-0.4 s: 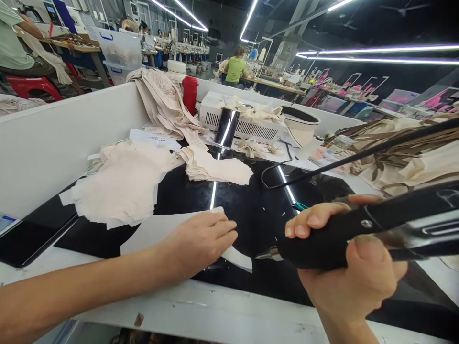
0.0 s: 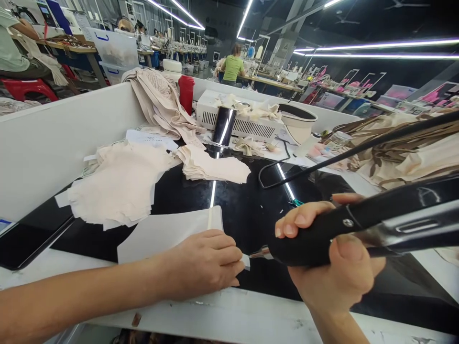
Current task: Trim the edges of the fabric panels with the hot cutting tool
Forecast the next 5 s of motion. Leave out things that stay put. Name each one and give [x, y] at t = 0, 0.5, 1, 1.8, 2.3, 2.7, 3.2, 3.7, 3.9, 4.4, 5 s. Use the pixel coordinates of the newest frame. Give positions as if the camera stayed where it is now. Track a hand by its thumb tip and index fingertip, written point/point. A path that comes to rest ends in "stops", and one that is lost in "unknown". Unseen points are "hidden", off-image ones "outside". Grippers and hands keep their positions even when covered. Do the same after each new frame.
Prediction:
black handheld hot cutting tool: [366, 227] [366, 227] [374, 227] [376, 223] [375, 224] [373, 232] [375, 235] [350, 225] [334, 215] [346, 222] [340, 229]
left hand: [243, 278]/[239, 267] [236, 274]/[238, 256] [237, 275]/[241, 259] [239, 276]/[242, 258] [239, 276]/[240, 257] [237, 275]/[241, 256] [235, 263]/[233, 255] stops
right hand: [335, 228]/[338, 202] [329, 227]/[332, 200] [348, 227]/[344, 199] [337, 225]/[339, 201] [329, 220]/[336, 199] [336, 234]/[341, 205] [345, 231]/[350, 208] [331, 214]/[344, 195] [310, 209]/[325, 191] [322, 209]/[340, 193] [316, 225]/[328, 200]

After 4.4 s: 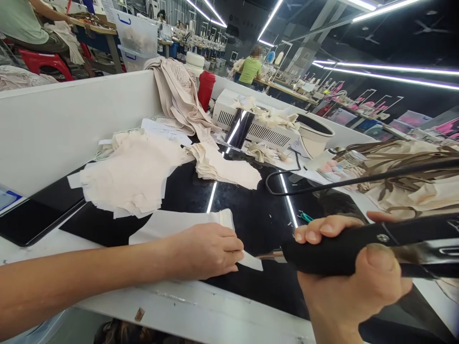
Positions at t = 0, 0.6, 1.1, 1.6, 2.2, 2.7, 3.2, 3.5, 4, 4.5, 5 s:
black handheld hot cutting tool: [377, 248] [372, 255] [384, 265] [413, 239] [374, 218] [343, 202] [329, 200] [325, 200] [344, 213] [357, 219] [389, 216]
cream fabric panel: [190, 229] [190, 229] [189, 227] [213, 243] [208, 262] [200, 259] [197, 258] [198, 259] [198, 261] [200, 270] [189, 249]
left hand: [239, 268]/[235, 260] [238, 268]/[235, 261] [240, 266]/[236, 260] [224, 233]/[222, 240] [223, 245]/[227, 240] [217, 252]/[226, 234] [213, 250]/[223, 235] [216, 251]/[223, 237] [215, 251]/[227, 235] [217, 246]/[221, 236] [198, 238]/[208, 247]
right hand: [353, 231]/[370, 217] [348, 247]/[358, 222] [363, 254]/[375, 231] [358, 224]/[369, 214] [325, 208]/[335, 209] [300, 199]/[307, 200] [288, 197]/[293, 195] [285, 197]/[292, 198] [289, 210]/[302, 207] [306, 217]/[310, 213] [304, 209]/[329, 213]

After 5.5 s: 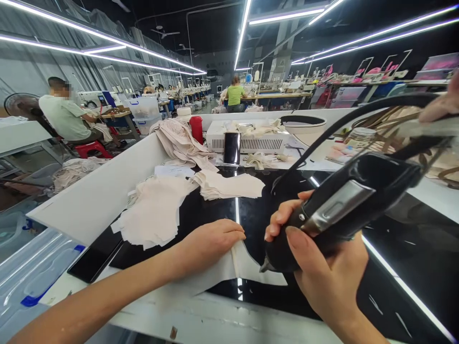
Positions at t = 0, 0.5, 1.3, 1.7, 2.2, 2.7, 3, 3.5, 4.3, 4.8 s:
black handheld hot cutting tool: [337, 210] [348, 233] [289, 180] [288, 182] [296, 190] [312, 192] [326, 192] [309, 194] [320, 204] [378, 229]
cream fabric panel: [219, 269] [219, 273] [226, 278] [226, 279] [225, 279] [223, 276] [228, 275] [222, 270] [220, 268] [209, 260]
left hand: [230, 238]/[245, 242] [229, 242]/[236, 247] [232, 249]/[242, 251] [232, 250]/[242, 252] [232, 250]/[240, 254] [233, 250]/[242, 256] [241, 262]/[244, 266] [235, 264]/[242, 268] [233, 267]/[240, 268] [250, 280]/[257, 283]
right hand: [283, 221]/[300, 210] [302, 239]/[316, 215] [258, 186]/[275, 174] [257, 188]/[274, 177] [264, 193]/[282, 181] [272, 194]/[292, 182] [276, 200]/[297, 187] [263, 205]/[281, 194] [273, 212]/[289, 200] [313, 233]/[333, 214]

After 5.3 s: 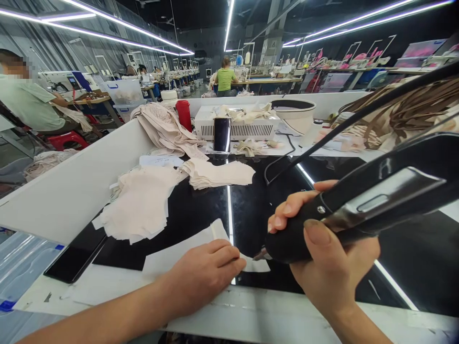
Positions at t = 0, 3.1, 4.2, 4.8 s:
black handheld hot cutting tool: [359, 203] hidden [358, 147] [358, 147]
cream fabric panel: [201, 248] [221, 175] stops
cream fabric panel: hidden [159, 202] [193, 232] [203, 235]
left hand: [237, 266]/[246, 266] [163, 179]/[158, 174] [216, 203]/[205, 213] [215, 208]/[201, 219]
right hand: [300, 212]/[315, 190] [223, 184]/[221, 183] [199, 232]/[209, 233] [199, 261]/[222, 255]

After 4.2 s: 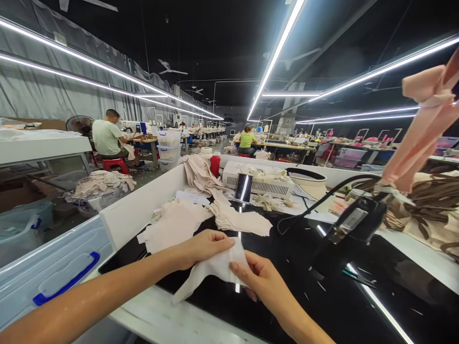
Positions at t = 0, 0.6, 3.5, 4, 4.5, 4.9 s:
black handheld hot cutting tool: [355, 223] [355, 223] hidden hidden [346, 284] [367, 276]
cream fabric panel: [219, 265] [225, 272] hidden hidden [240, 272] [241, 272]
right hand: [229, 262]/[230, 272] [222, 295]/[240, 302] outside unknown

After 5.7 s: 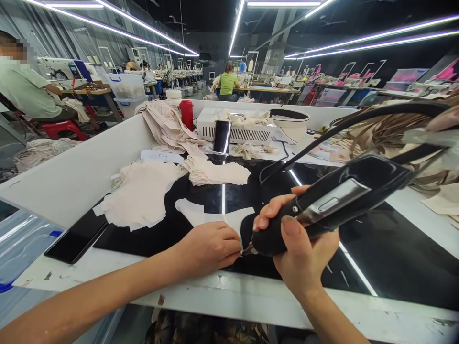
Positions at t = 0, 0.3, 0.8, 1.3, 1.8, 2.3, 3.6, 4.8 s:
black handheld hot cutting tool: [330, 203] [329, 203] [331, 204] [319, 207] [311, 210] [312, 209] [312, 204] [353, 183]
cream fabric panel: [217, 220] [217, 218] [217, 219] [214, 221] [212, 223] [211, 222] [211, 222] [218, 246]
left hand: [241, 252]/[237, 256] [240, 246]/[236, 250] [235, 249]/[242, 257] [235, 250]/[240, 255] [231, 248]/[236, 255] [232, 250]/[237, 254] [231, 252]/[239, 255] [248, 247]/[254, 244]
right hand: [279, 211]/[293, 194] [279, 210]/[295, 193] [281, 212]/[296, 195] [282, 213]/[299, 194] [281, 212]/[299, 193] [281, 212]/[299, 195] [274, 206]/[293, 191] [306, 186]/[323, 179]

